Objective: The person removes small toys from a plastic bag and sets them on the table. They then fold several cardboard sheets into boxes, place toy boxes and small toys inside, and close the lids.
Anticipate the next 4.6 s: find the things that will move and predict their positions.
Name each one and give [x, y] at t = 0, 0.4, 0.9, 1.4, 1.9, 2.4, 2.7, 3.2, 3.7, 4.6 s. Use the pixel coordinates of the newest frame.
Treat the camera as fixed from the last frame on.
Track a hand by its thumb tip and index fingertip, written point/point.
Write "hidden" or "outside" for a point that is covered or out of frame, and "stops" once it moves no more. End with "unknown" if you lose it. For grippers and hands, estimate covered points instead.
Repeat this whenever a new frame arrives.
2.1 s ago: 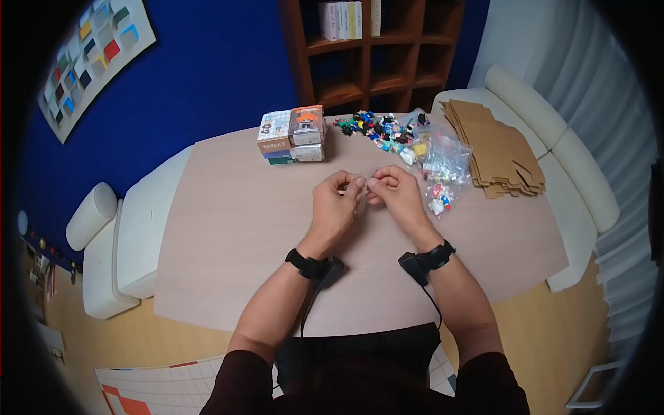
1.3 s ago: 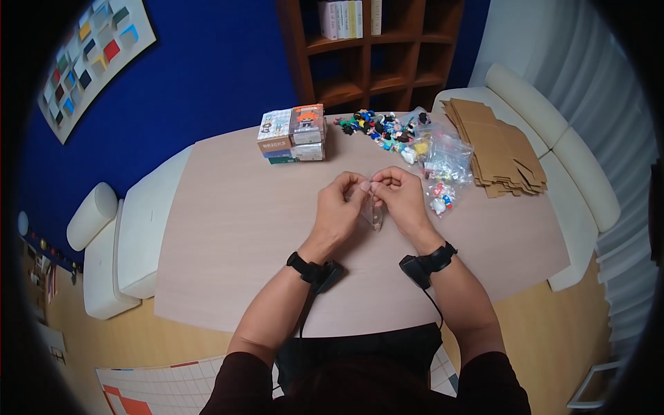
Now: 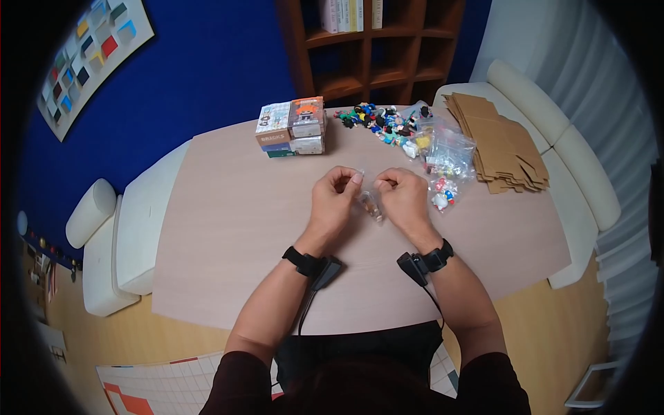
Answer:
right hand: [381, 182]/[379, 180] [380, 179]/[380, 174] [377, 179]/[377, 178] [380, 179]/[379, 179] [382, 177]/[381, 173] [380, 177]/[380, 178] [379, 178]/[378, 176] [375, 186]/[369, 167] [382, 179]/[385, 170] [390, 173]/[389, 173]

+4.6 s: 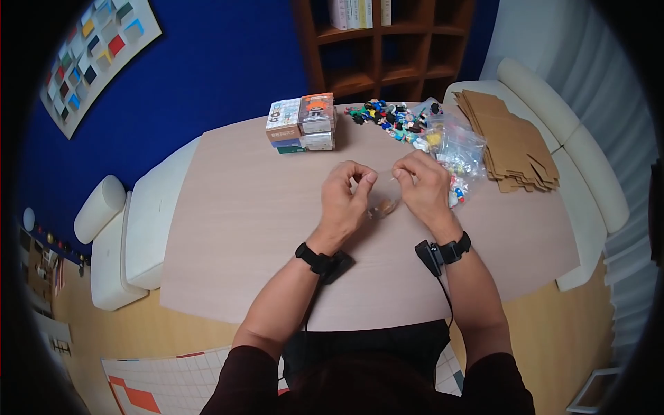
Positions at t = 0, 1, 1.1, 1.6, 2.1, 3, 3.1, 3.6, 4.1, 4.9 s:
clear bag with brown toy: [383, 197] [391, 170] [391, 169] [407, 170] [406, 169] [436, 148] [439, 145] [412, 150] [394, 162] hidden
orange toy box: [317, 111] [317, 111] [317, 111] [317, 111] [331, 104] [362, 136] [367, 146] [374, 172] [379, 172] [373, 173]
left hand: [373, 175]/[368, 175] [383, 167]/[385, 168] [384, 172]/[383, 173] [338, 120]/[313, 95] [345, 125]/[320, 109] [347, 168]/[339, 117] [349, 178]/[345, 126] [356, 194]/[358, 144] [359, 196]/[366, 145] [386, 203]/[356, 143]
right hand: [400, 170]/[399, 169] [399, 157]/[381, 164] [396, 157]/[384, 161] [403, 164]/[405, 161] [405, 165]/[416, 155] [433, 144]/[437, 136] [437, 140]/[441, 131] [416, 149]/[425, 132] [400, 165]/[401, 146] [393, 164]/[388, 141]

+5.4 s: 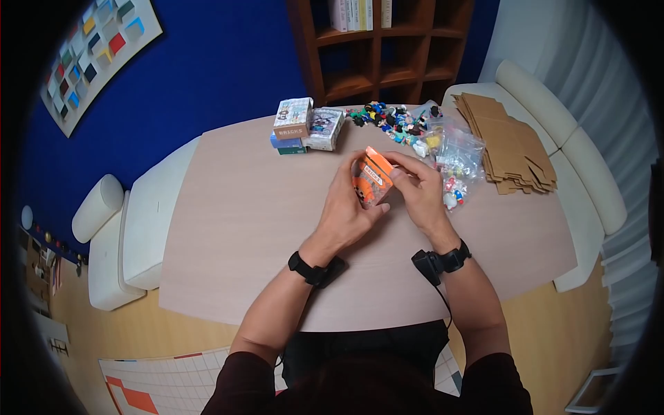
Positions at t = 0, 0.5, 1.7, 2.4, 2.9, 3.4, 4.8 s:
orange toy box: [371, 178] [369, 182] [267, 171] [259, 177] stops
white and tan toy box: [293, 117] [293, 117] [293, 117] [305, 109] [353, 112] [372, 181] [367, 171]
clear bag with blue and white toy: [453, 194] [453, 194] [453, 194] [453, 194] [454, 189] [411, 184] [427, 148]
left hand: [385, 206]/[361, 150] [382, 201]/[362, 151] [280, 180]/[255, 168] [317, 119]/[285, 108] [351, 137]/[321, 112] [370, 203]/[378, 171] [367, 200]/[352, 149]
right hand: [393, 170]/[384, 156] [376, 183]/[372, 161] [417, 163]/[416, 159] [459, 182]/[481, 165] [464, 174]/[468, 163] [421, 164]/[418, 166] [430, 154]/[428, 136]

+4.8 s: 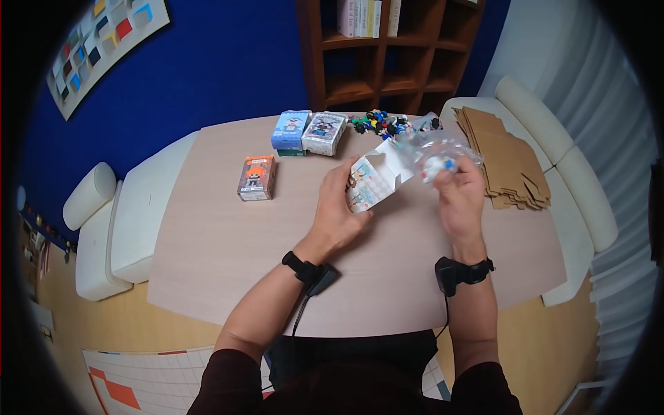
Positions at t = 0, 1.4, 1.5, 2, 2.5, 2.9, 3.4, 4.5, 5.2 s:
white and tan toy box: [372, 181] [372, 189] [375, 187] [379, 191] [377, 191] [375, 191] [363, 191] [292, 174] [287, 168]
left hand: [366, 209]/[355, 157] [375, 215]/[359, 161] [374, 213]/[357, 161] [382, 223]/[366, 160] [382, 222]/[363, 157] [382, 223]/[366, 158] [372, 212]/[355, 162] [299, 188]/[284, 165] [300, 180]/[279, 159]
right hand: [435, 167]/[433, 150] [394, 189]/[397, 160] [407, 183]/[416, 151] [398, 182]/[392, 159] [396, 179]/[388, 162] [390, 183]/[383, 166] [378, 192]/[379, 165] [470, 180]/[483, 172] [466, 180]/[473, 175]

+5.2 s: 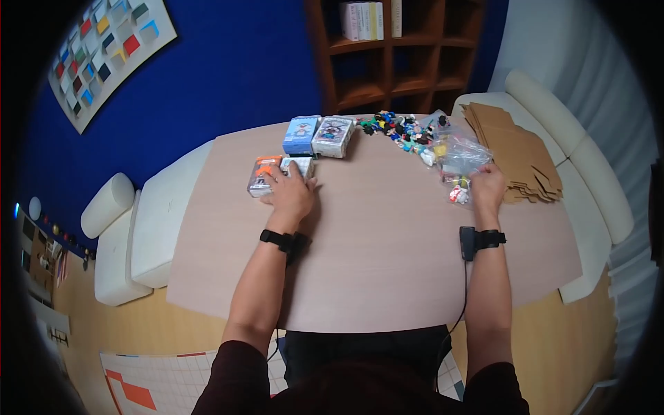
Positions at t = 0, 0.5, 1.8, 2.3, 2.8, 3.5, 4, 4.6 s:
gray illustrated toy box: [333, 136] [333, 136] [367, 152] [365, 171] [378, 184] stops
clear bag with red and white toy: [459, 194] [459, 194] [434, 187] [431, 183] [417, 168] [389, 188] hidden hidden
left hand: [311, 182]/[291, 163] [334, 150]/[317, 128] [372, 182]/[351, 125] [366, 196]/[346, 147] [362, 207]/[371, 156] [365, 207]/[371, 159] [366, 204]/[361, 150] [369, 204]/[361, 156]
right hand: [474, 174]/[481, 170] [478, 169]/[483, 161] [446, 193]/[440, 174] [442, 176]/[442, 171] [434, 161]/[431, 158] [390, 192]/[389, 178] [398, 184]/[399, 158] [385, 184]/[383, 161]

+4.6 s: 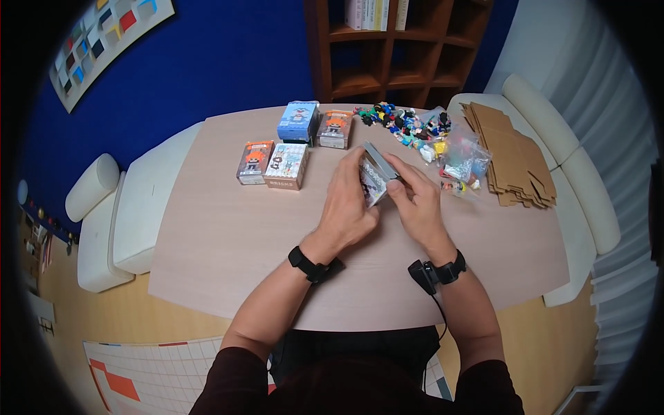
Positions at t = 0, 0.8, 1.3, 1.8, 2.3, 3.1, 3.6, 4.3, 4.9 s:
gray illustrated toy box: [376, 177] [380, 181] [373, 177] [252, 147] [252, 157] stops
orange toy box: [335, 129] [335, 129] [335, 129] [335, 129] [335, 129] [353, 134] [369, 158] [378, 171] [390, 182]
clear bag with pink toy: hidden hidden hidden hidden hidden hidden [460, 170] [438, 161] [413, 163]
left hand: [369, 198]/[366, 147] [368, 201]/[380, 147] [376, 203]/[380, 151] [268, 155]/[243, 132] [293, 139]/[274, 120] [379, 155]/[353, 135] [365, 179]/[356, 139] [363, 194]/[372, 147] [374, 201]/[390, 151]
right hand: [390, 179]/[388, 155] [397, 177]/[393, 158] [385, 182]/[385, 160] [388, 188]/[383, 177] [402, 181]/[398, 175] [469, 172]/[483, 156] [455, 175]/[475, 144] [445, 163]/[442, 164] [426, 167]/[432, 156]

